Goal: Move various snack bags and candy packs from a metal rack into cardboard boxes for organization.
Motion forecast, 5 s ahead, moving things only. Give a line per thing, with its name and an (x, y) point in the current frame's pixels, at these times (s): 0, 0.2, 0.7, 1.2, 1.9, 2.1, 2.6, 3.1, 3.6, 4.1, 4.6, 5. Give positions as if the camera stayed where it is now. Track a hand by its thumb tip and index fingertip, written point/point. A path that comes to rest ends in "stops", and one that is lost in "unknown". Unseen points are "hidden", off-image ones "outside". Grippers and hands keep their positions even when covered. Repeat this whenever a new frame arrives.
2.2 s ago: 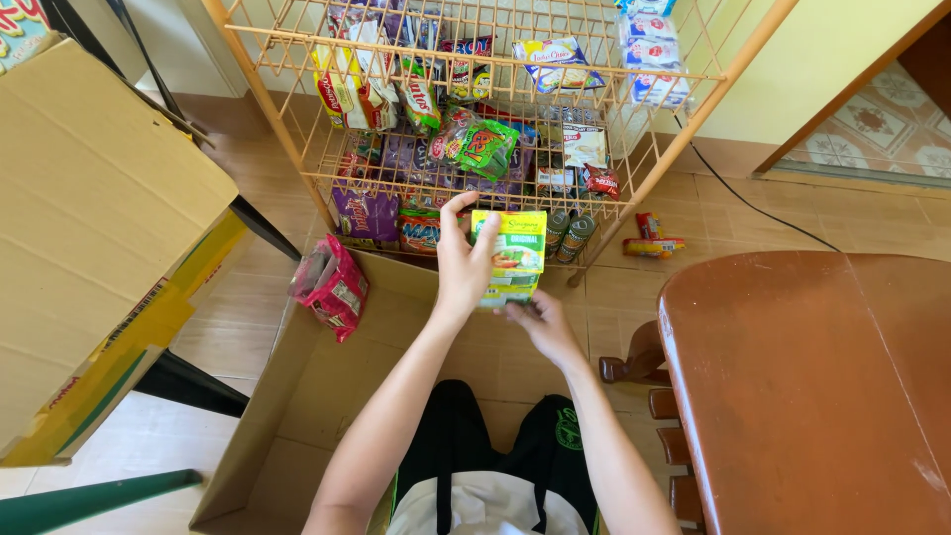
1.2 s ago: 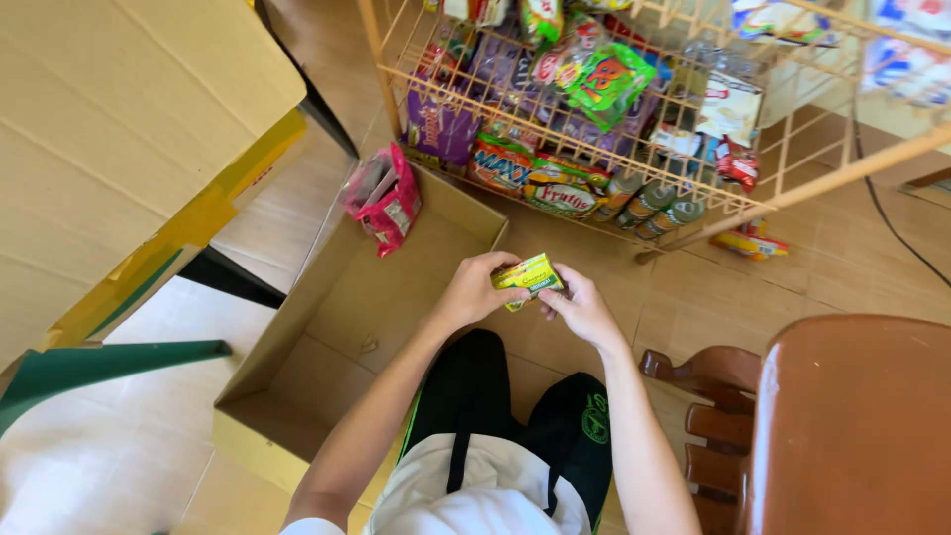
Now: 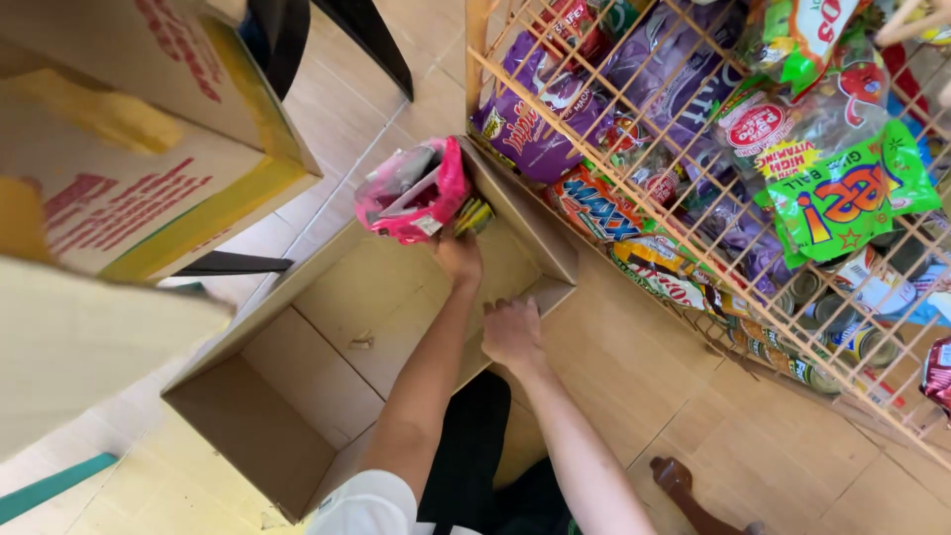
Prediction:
yellow-green seasoning sachet strip: (471, 217) (462, 231) (470, 233) (466, 247) (465, 252) (471, 261) (470, 261) (460, 277) stops
left hand: (468, 237)/(452, 220) (471, 251)/(433, 236) (467, 259)/(454, 249) (461, 269)/(463, 264) (450, 266)/(453, 257) (469, 268)/(469, 256) (464, 298)/(469, 267) (473, 306)/(474, 273) (493, 315)/(496, 293) (767, 494)/(813, 511) outside outside
right hand: (491, 336)/(490, 319) (484, 328)/(489, 317) (485, 309)/(483, 304) (483, 318)/(484, 314) (491, 334)/(491, 333) (495, 333)/(494, 328) (496, 333)/(496, 327) (487, 342)/(486, 335) (511, 373)/(509, 366) outside outside outside

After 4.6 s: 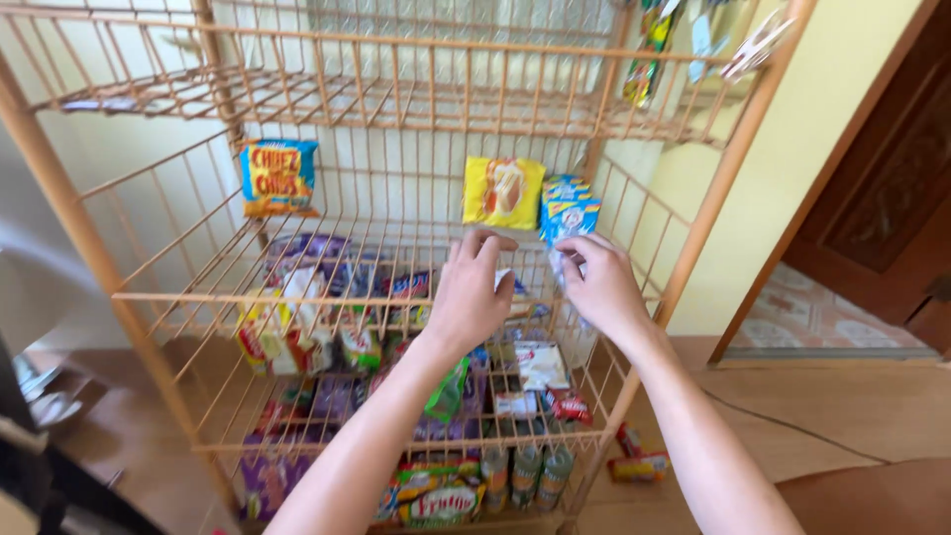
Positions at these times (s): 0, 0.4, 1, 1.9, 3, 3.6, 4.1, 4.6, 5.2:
blue milk powder sachet strip: (569, 211) (569, 211) (559, 202) (567, 228) (542, 395) (496, 483) (489, 458) (498, 487) outside
left hand: (508, 276)/(510, 247) (538, 263)/(537, 240) (538, 268)/(545, 239) (567, 239)/(525, 228) (495, 433)/(469, 397) outside/(406, 471) (428, 502)/(427, 474) outside/(437, 516) outside
right hand: (566, 258)/(561, 249) (578, 276)/(586, 268) (586, 229)/(570, 182) (570, 235)/(575, 215) (540, 456)/(513, 412) (541, 457)/(509, 391) (549, 407)/(550, 347) (544, 521)/(546, 414) (513, 434)/(533, 385)

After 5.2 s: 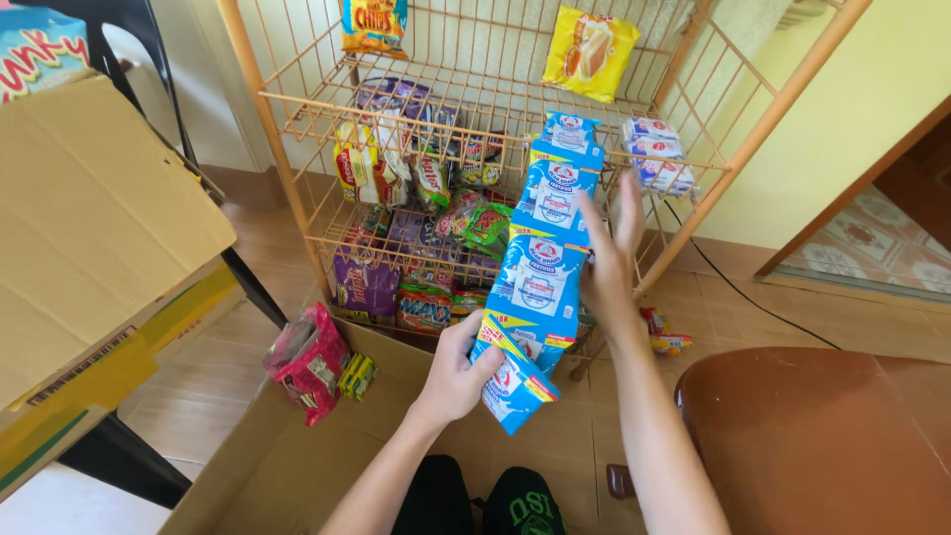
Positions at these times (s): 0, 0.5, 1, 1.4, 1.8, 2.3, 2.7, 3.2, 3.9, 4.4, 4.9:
blue milk powder sachet strip: (538, 282) (512, 272) (461, 344) (448, 343) (470, 359) (485, 368) (463, 377) (429, 377) (450, 390) (453, 394) (465, 372)
left hand: (502, 347)/(513, 321) (432, 336)/(455, 299) (390, 290)/(408, 284) (378, 295)/(403, 289) (379, 323)/(418, 321) (431, 334)/(468, 330) (423, 354)/(458, 350) (396, 365)/(435, 353) (406, 378)/(438, 374) (433, 374)/(425, 377) (456, 362)/(428, 353)
right hand: (564, 235)/(591, 191) (553, 224)/(576, 203) (480, 369)/(485, 350) (468, 444)/(464, 422) (556, 384)/(553, 371) (507, 370)/(513, 327) (483, 421)/(494, 355) (510, 417)/(499, 389) (476, 406)/(485, 370) (466, 405)/(480, 365) (470, 372)/(468, 345)

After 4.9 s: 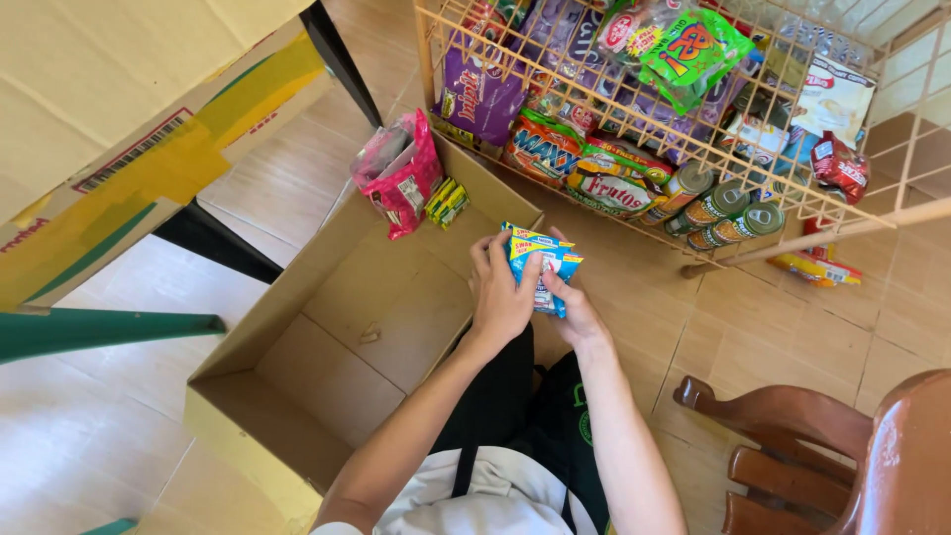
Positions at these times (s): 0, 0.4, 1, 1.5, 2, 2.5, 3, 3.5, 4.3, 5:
blue milk powder sachet strip: (541, 270) (516, 253) (478, 242) (434, 249) (431, 227) (422, 219) (444, 187) (450, 187) (457, 187) (453, 202)
left hand: (536, 259)/(504, 232) (489, 231)/(457, 209) (419, 220)/(436, 207) (381, 220)/(404, 204) (437, 271)/(388, 205) (437, 256)/(389, 207) (462, 219)/(417, 179) (470, 217)/(434, 206) (471, 222)/(475, 220) (541, 195)/(540, 173)
right hand: (549, 276)/(553, 233) (520, 260)/(525, 223) (481, 249)/(490, 205) (428, 258)/(440, 207) (442, 256)/(455, 163) (438, 244)/(430, 174) (462, 202)/(462, 161) (456, 194)/(459, 199) (473, 209)/(477, 199) (591, 221)/(591, 211)

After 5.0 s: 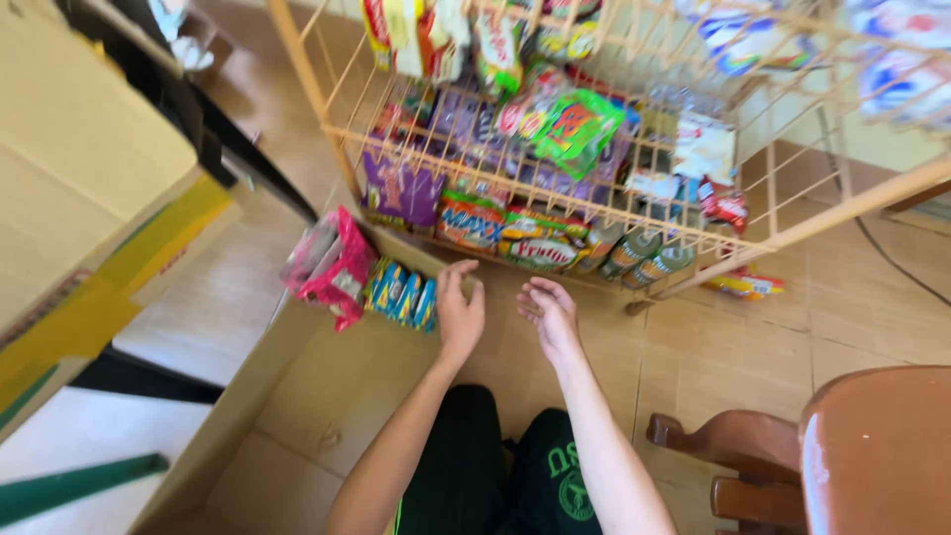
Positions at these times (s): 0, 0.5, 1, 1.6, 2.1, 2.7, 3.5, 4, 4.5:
purple O-Puff marshmallow bag: (565, 178) (565, 178) (567, 212) (562, 325) (442, 376) (259, 410) (262, 331) (277, 338) (264, 345)
left hand: (476, 284)/(470, 264) (529, 249)/(510, 210) (538, 246)/(518, 221) (520, 350)/(502, 311) (437, 362)/(411, 332) (273, 397)/(268, 393) (276, 337)/(253, 360) (289, 350)/(272, 360) (347, 322)/(310, 310)
right hand: (535, 292)/(533, 281) (578, 254)/(603, 233) (580, 255)/(578, 251) (568, 313)/(557, 307) (459, 353)/(456, 329) (323, 399)/(321, 357) (331, 390)/(331, 365) (343, 381)/(341, 363) (432, 304)/(431, 284)

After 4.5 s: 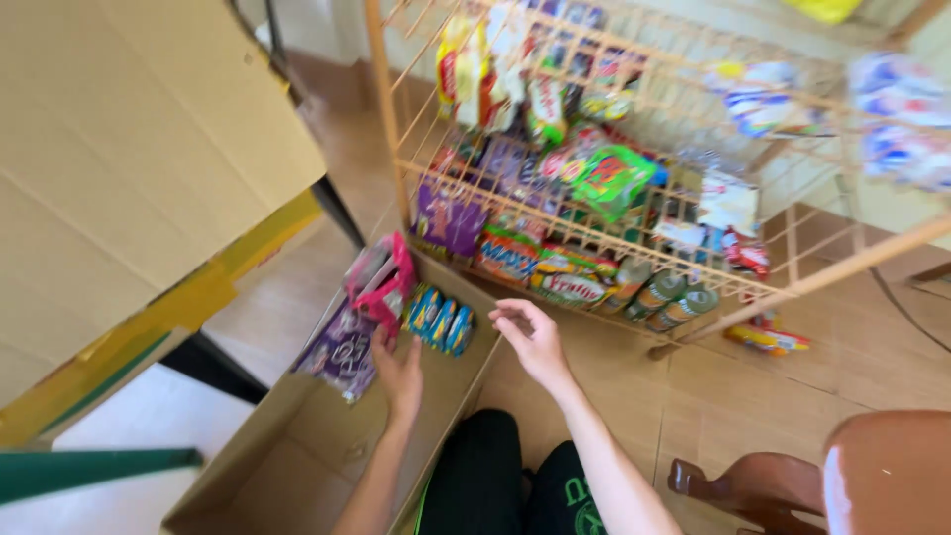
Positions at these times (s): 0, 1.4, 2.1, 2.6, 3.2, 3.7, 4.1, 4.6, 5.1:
blue and orange Cheez Chips bag: outside outside outside outside outside outside (444, 275) (401, 349) (393, 318)
left hand: (415, 336)/(381, 324) outside outside outside outside outside (456, 305)/(418, 275) (421, 363)/(406, 365) (411, 333)/(382, 341)
right hand: (501, 320)/(499, 304) outside outside outside outside (599, 45)/outside (488, 280)/(478, 260) (434, 353)/(432, 325) (432, 363)/(428, 340)

